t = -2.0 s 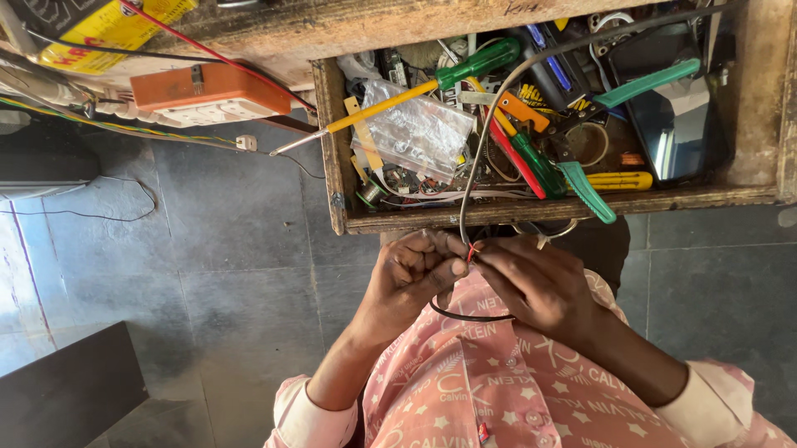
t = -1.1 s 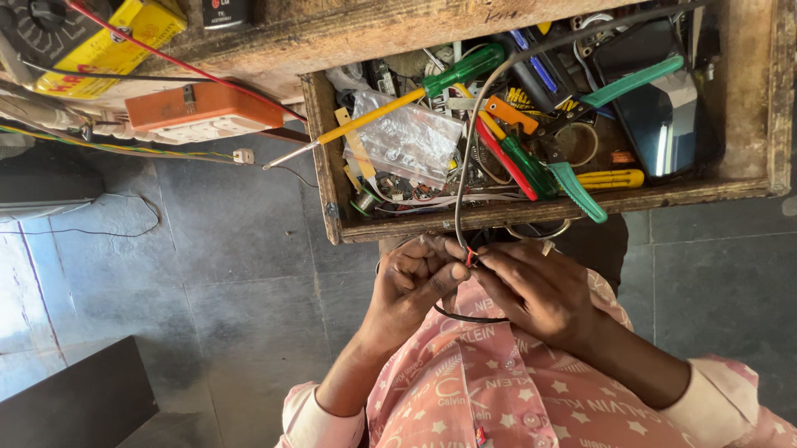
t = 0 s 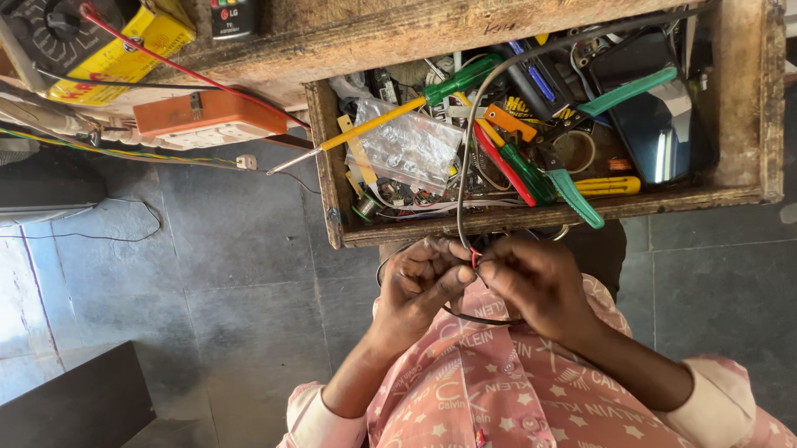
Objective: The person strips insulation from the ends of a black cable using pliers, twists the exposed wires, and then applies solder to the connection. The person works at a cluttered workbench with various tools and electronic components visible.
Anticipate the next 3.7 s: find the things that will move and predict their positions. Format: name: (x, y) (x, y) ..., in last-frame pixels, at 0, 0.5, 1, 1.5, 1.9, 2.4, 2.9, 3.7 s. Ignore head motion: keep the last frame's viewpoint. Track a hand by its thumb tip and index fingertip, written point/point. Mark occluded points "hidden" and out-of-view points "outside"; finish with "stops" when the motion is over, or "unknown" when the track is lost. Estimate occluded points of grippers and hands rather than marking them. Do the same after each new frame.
black cable: (462, 235) (456, 230) (459, 231) (456, 234) (448, 239) (451, 234) (434, 225) (399, 213)
left hand: (465, 270)/(467, 255) (463, 265)/(464, 249) (466, 269)/(465, 251) (468, 271)/(471, 264) (460, 280)/(468, 277) (461, 284)/(469, 277) (442, 267)/(427, 260) (400, 247)/(393, 241)
right hand: (484, 271)/(487, 276) (480, 270)/(486, 250) (488, 267)/(485, 275) (480, 263)/(482, 252) (474, 274)/(474, 273) (468, 264)/(473, 259) (452, 253)/(446, 235) (407, 243)/(405, 229)

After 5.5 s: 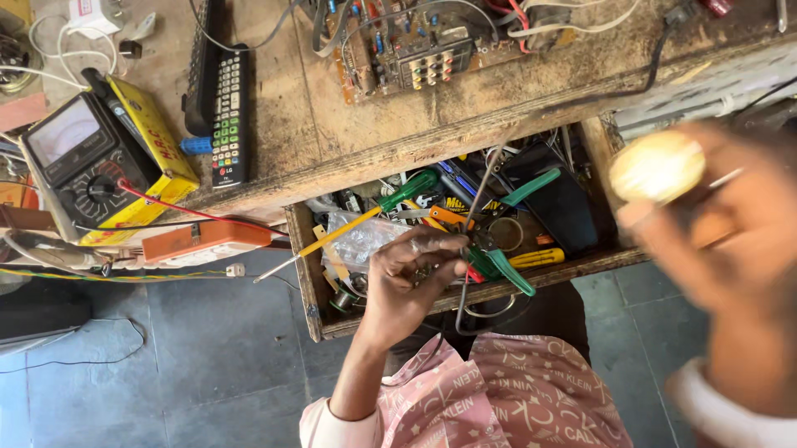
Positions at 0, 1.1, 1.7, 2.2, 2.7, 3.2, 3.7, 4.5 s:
black cable: (470, 221) (450, 208) (453, 211) (447, 213) (440, 212) (441, 223) stops
round yellow flux tin: hidden (487, 261) (482, 264) (490, 251) (485, 249) (483, 249) (484, 246) (479, 239)
left hand: (462, 268)/(464, 245) (459, 246)/(448, 221) (462, 247)/(450, 222) (454, 247)/(451, 229) (459, 254)/(446, 227) (460, 259)/(445, 237) (459, 263)/(449, 245) (470, 270)/(451, 233)

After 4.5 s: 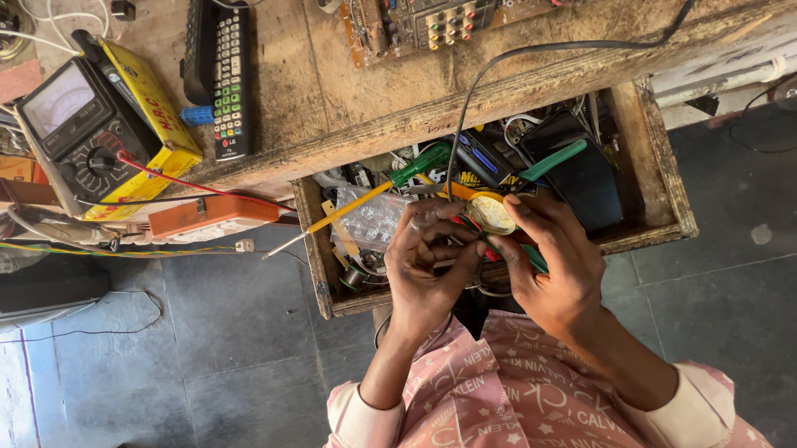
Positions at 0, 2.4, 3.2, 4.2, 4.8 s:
black cable: (450, 193) (437, 212) stops
round yellow flux tin: (492, 213) hidden outside stops
small green solder spool: (352, 277) hidden (412, 279) (396, 298) (384, 283)
soldering iron with black handle: hidden (705, 171) (619, 198) (608, 191) (583, 208)
left hand: (481, 246)/(463, 207) (352, 277)/(350, 256) (399, 273)/(418, 276) (432, 286)/(432, 277) (421, 262)/(413, 257)
right hand: (498, 232)/(510, 197) (795, 163)/(756, 171) (692, 179)/(660, 187) (688, 176)/(651, 188) (651, 194)/(617, 210)

